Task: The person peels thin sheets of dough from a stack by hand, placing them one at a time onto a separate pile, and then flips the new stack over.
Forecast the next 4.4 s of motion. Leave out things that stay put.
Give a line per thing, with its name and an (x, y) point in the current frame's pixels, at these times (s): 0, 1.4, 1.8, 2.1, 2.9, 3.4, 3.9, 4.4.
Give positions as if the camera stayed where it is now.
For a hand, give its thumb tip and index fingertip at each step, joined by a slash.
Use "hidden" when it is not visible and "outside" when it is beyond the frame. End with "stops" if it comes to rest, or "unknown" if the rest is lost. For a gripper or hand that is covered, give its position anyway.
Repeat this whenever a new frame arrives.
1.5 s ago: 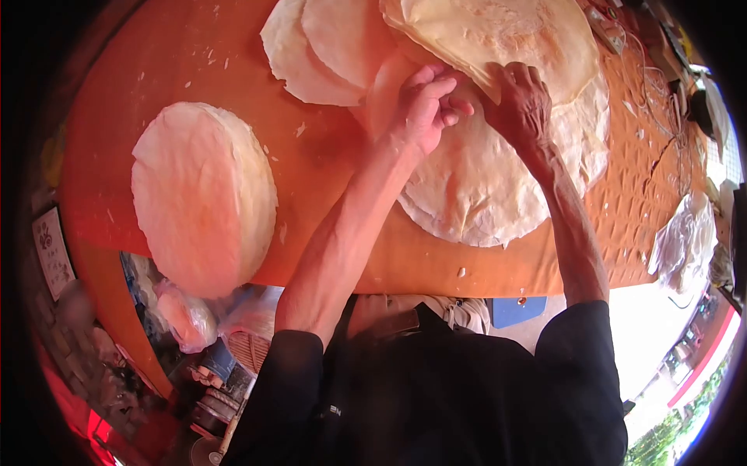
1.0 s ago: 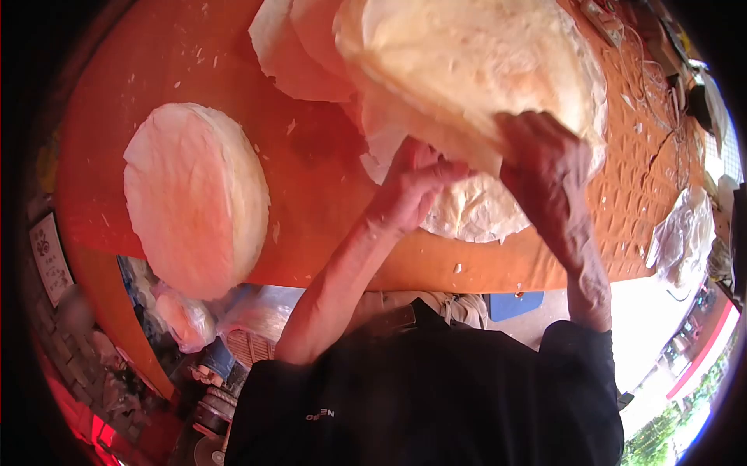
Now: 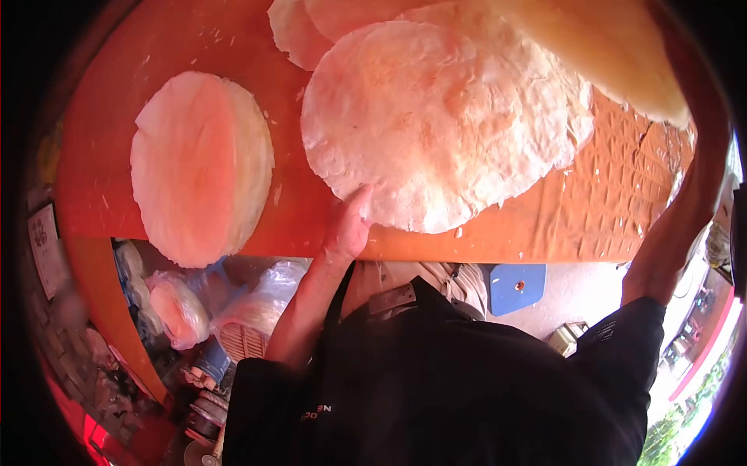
thin batch of round dough sheets: (601, 47) (391, 102) (401, 109) (411, 103) (402, 90) (178, 173) (191, 175) (187, 165)
left hand: (368, 187)/(372, 174) (288, 153)/(297, 130) (316, 147)/(313, 137) (315, 128)/(310, 126) (293, 126)/(285, 119) (151, 238)/(148, 232) (148, 238)/(158, 223) (194, 276)/(202, 266)
right hand: (640, 17)/(643, 11) (552, 80)/(536, 71) (498, 99)/(500, 110) (505, 95)/(504, 110) (518, 43)/(516, 34) (212, 118)/(217, 114) (210, 123)/(232, 97) (439, 187)/(443, 137)

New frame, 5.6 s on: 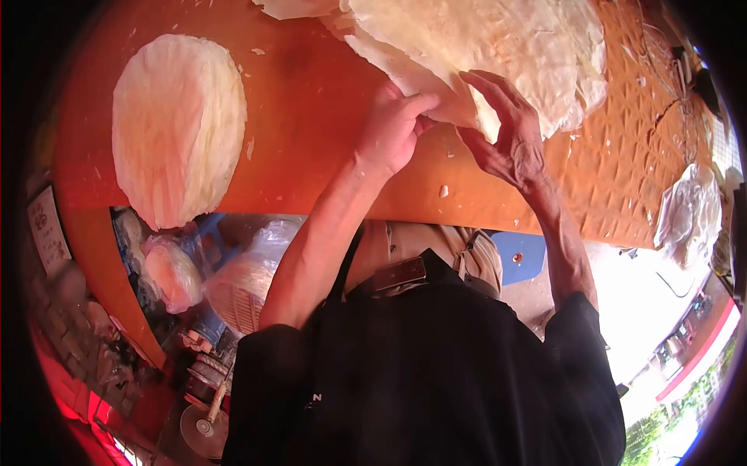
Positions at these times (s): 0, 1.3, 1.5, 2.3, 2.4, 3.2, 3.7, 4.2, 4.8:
thin batch of round dough sheets: (455, 47) (445, 67) (443, 66) (657, 26) outside outside (417, 3) (399, 8) outside
left hand: (432, 95)/(437, 78) (356, 105)/(385, 99) (370, 107)/(390, 99) (423, 82)/(430, 79) (420, 69)/(424, 65) (395, 9)/(403, 10) (478, 87)/(490, 97) (349, 78)/(361, 81) (341, 92)/(356, 90)
right hand: (465, 126)/(466, 77) (438, 121)/(439, 123) (439, 156)/(442, 149) unknown

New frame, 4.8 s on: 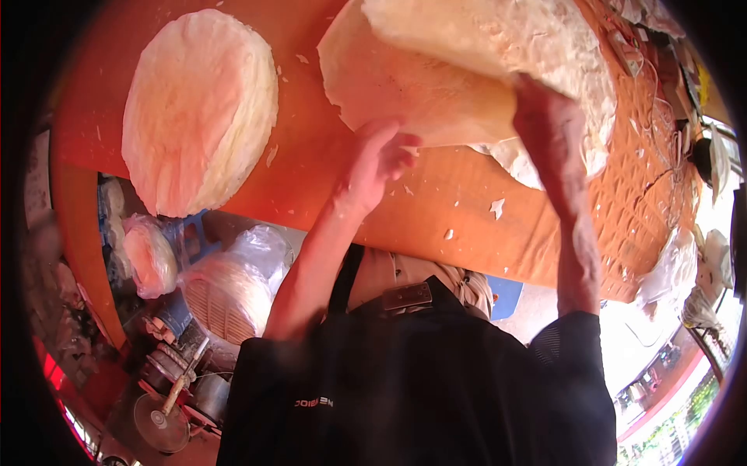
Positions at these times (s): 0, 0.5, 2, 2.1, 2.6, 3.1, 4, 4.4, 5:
thin batch of round dough sheets: (455, 33) (426, 43) (430, 50) (426, 48) (411, 36) (405, 20) (546, 94) (543, 82) (537, 51)
left hand: (390, 126)/(400, 126) (362, 133)/(369, 134) (407, 136)/(418, 133) (416, 132)/(424, 124) (408, 99)/(409, 91) (406, 83)/(412, 75) (524, 175)/(530, 166) (524, 163)/(530, 152) (492, 134)/(493, 126)
right hand: (521, 91)/(516, 82) (449, 119)/(449, 116) (489, 91)/(476, 79) (484, 95)/(474, 85) (438, 95)/(429, 76) (445, 68)/(433, 53) (576, 178)/(572, 158) (558, 161)/(558, 141) (568, 113)/(565, 114)

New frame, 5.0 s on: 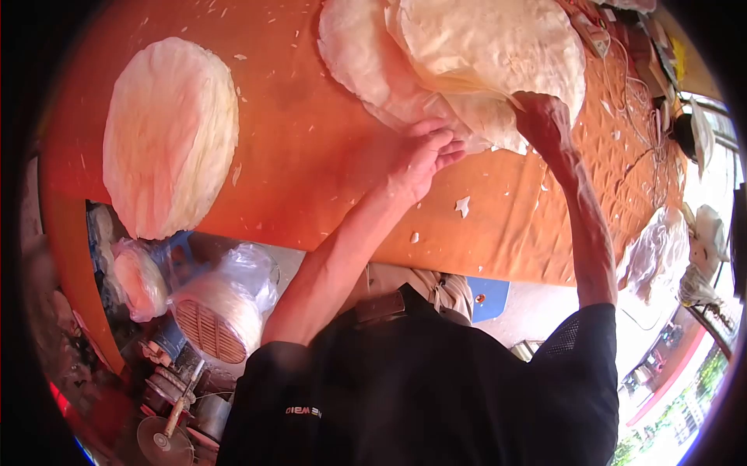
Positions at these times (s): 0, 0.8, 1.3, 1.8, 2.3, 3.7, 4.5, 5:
thin batch of round dough sheets: (490, 41) (569, 27) (444, 24) (420, 43) (512, 5) (472, 64) (398, 119) (399, 125)
left hand: (448, 131)/(449, 123) (437, 136)/(439, 127) (381, 117)/(381, 109) (368, 106)/(372, 97) (372, 133)/(376, 128) (392, 170)/(401, 154) (320, 209)/(344, 196) (333, 201)/(328, 179)
right hand: (530, 100)/(527, 102) (600, 49)/(608, 44) (486, 77)/(483, 79) (406, 105)/(408, 89) (526, 8)/outside (550, 87)/(559, 89) (398, 215)/(395, 210) (520, 105)/(534, 94)

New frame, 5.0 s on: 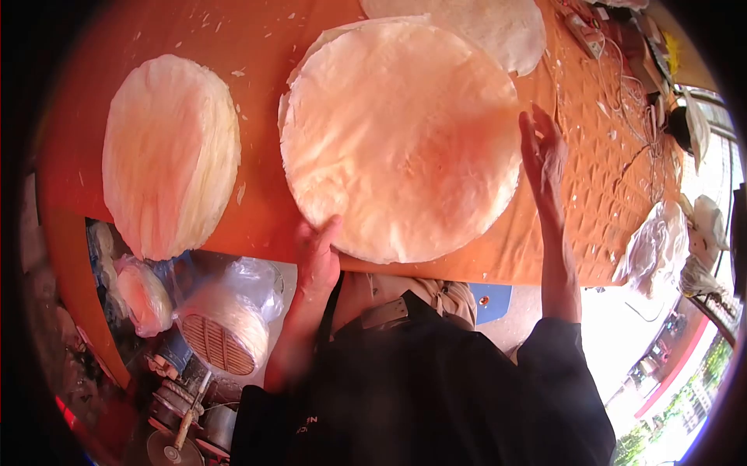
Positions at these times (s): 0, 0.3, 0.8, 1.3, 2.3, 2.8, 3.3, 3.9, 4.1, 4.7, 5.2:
thin batch of round dough sheets: (399, 140) (404, 138) (402, 136) (396, 171) (395, 136) (376, 139) (376, 126) (383, 126) (377, 126) (161, 140) (158, 168)
single round dough sheet: (484, 23) (484, 23) (473, 0) (382, 86) hidden hidden hidden hidden hidden hidden hidden
left hand: (338, 218)/(332, 196) (339, 217)/(334, 196) (337, 217)/(334, 197) (337, 220)/(331, 196) (286, 195)/(327, 167) (222, 166)/(252, 131) (277, 141)/(280, 138) (277, 142)/(281, 141) (292, 151)/(286, 145) (87, 190)/(91, 169) (111, 222)/(112, 216)
right hand: (518, 116)/(530, 104) (550, 48)/(544, 53) (546, 11)/(540, 10) (586, 71)/(580, 58) (378, 230)/(377, 212) (555, 86)/(520, 37) (474, 100)/(477, 90) (491, 110)/(485, 102) (482, 114)/(474, 104) outside (210, 87)/(234, 67)

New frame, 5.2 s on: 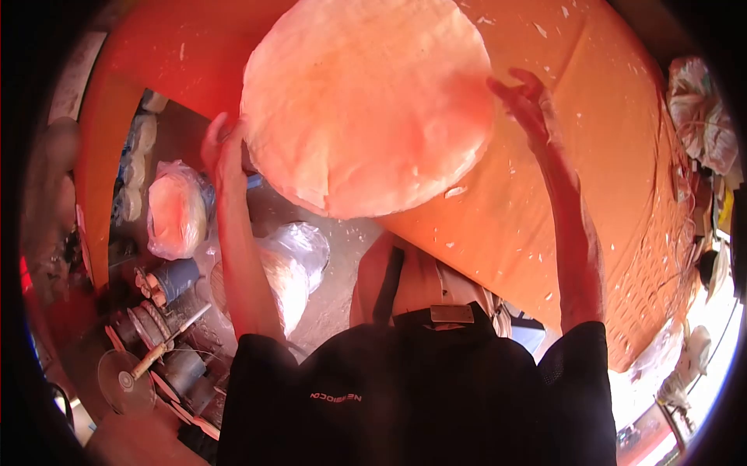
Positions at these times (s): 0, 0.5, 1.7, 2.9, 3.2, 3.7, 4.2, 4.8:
tall stack of dough sheets: (366, 111) (366, 111) (310, 84) (293, 86) (289, 87) (279, 85) (286, 93) (358, 102)
left hand: (244, 117)/(239, 111) (240, 129)/(260, 110) (274, 124)/(263, 115) (276, 138)/(261, 119) (272, 138)/(258, 120) (276, 141)/(264, 127) (259, 125)/(243, 113) (241, 95)/(265, 88)
right hand: (488, 82)/(497, 77) (485, 85)/(469, 82) outside (295, 8)/(319, 10) (291, 14)/(316, 15) (280, 6)/outside (304, 7)/outside (510, 87)/(482, 86)

